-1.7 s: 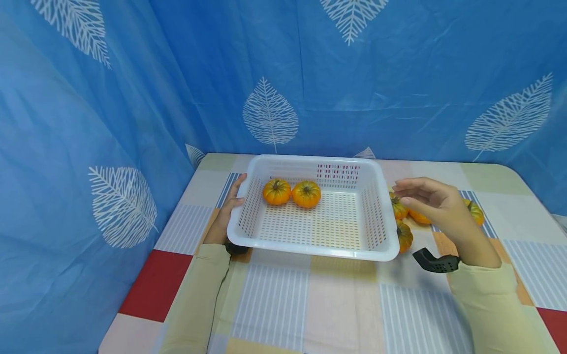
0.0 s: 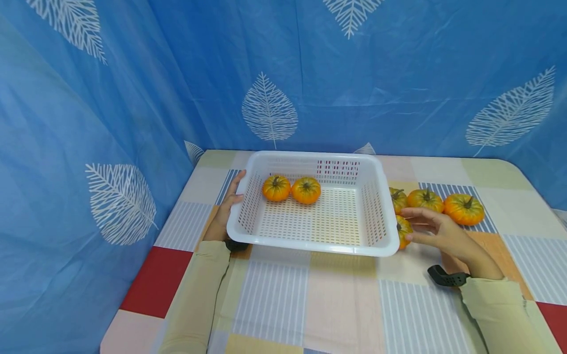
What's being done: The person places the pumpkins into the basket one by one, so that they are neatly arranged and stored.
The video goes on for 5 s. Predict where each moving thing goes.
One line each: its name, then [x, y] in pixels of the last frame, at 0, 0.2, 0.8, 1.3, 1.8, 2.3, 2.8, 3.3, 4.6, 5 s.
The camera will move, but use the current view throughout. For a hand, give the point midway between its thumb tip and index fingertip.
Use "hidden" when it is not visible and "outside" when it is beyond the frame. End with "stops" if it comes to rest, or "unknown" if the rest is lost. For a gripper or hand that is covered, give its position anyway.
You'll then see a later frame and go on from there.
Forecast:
small orange pumpkin: [401, 232] [401, 232] [401, 231] [401, 230] [402, 229] [406, 225] [413, 217] [419, 209] [393, 194] [380, 187]
right hand: [408, 225] [408, 226] [405, 229] [404, 230] [406, 227] [412, 223] [422, 215] [431, 208] [407, 192] [393, 185]

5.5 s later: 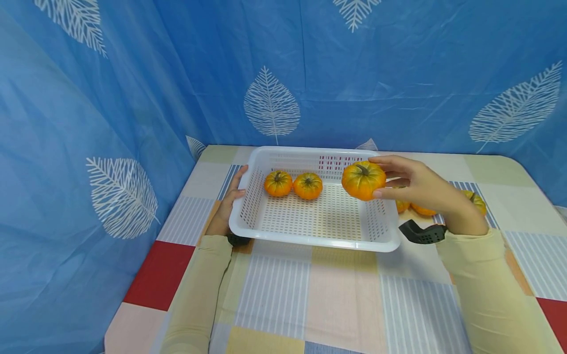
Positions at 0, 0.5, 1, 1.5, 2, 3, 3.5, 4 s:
small orange pumpkin: [364, 180] [352, 175] [345, 174] [340, 176] [336, 181] [335, 186] stops
right hand: [375, 176] [361, 172] [353, 171] [347, 173] [345, 179] [344, 183] [345, 182] [346, 177]

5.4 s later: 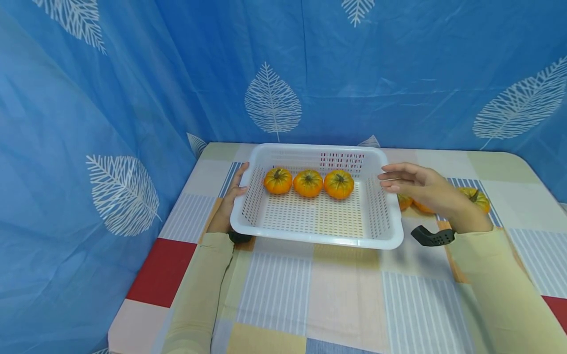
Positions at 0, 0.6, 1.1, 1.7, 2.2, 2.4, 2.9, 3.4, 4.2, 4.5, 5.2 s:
right hand: [388, 178] [395, 188] [401, 194] [423, 191] [451, 184] [461, 178] [483, 175] [489, 178] [479, 195] stops

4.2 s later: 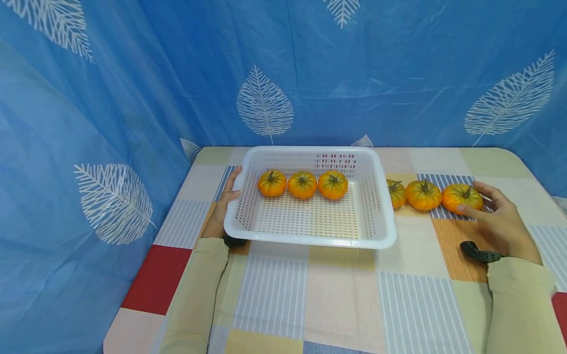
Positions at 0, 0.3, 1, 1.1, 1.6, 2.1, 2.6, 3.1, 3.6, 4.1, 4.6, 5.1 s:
small orange pumpkin: [462, 199] [462, 199] [462, 199] [463, 199] [466, 197] [468, 191] [468, 183] [460, 178] [445, 182] [427, 187] [411, 190] [399, 193]
right hand: [472, 191] [474, 193] [472, 194] [473, 194] [476, 192] [478, 186] [477, 178] [470, 174] [454, 178] [435, 183] [418, 189] [408, 192]

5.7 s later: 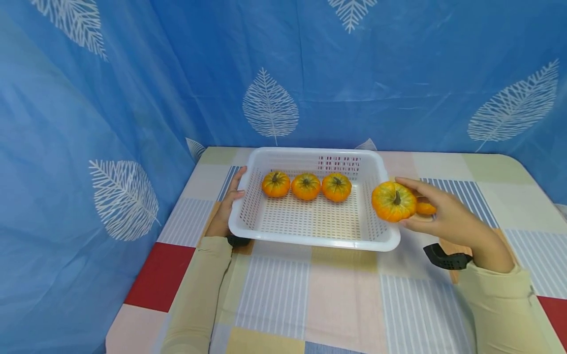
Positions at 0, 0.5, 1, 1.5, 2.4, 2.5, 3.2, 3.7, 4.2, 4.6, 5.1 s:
small orange pumpkin: [393, 202] [382, 202] [365, 198] [344, 198] [314, 199] [311, 199] [295, 199] [288, 203] [281, 208] [279, 211] [275, 211]
right hand: [402, 202] [390, 203] [370, 198] [349, 197] [320, 196] [318, 196] [300, 196] [293, 199] [285, 205] [283, 208] [279, 209]

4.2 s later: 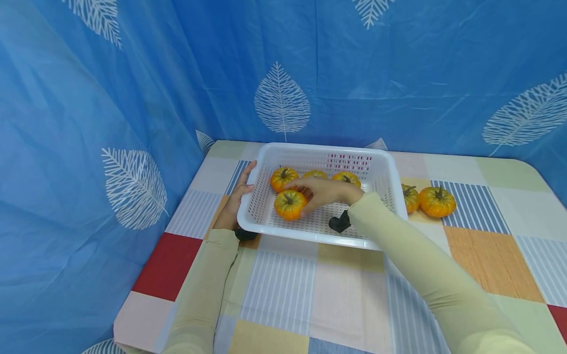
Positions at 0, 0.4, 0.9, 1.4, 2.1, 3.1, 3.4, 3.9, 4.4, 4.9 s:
small orange pumpkin: [291, 205] [288, 208] [284, 208] [279, 206] stops
right hand: [294, 202] [292, 205] [287, 205] [283, 204] [283, 202] [290, 188] [292, 182] [297, 172] [309, 162] [317, 159]

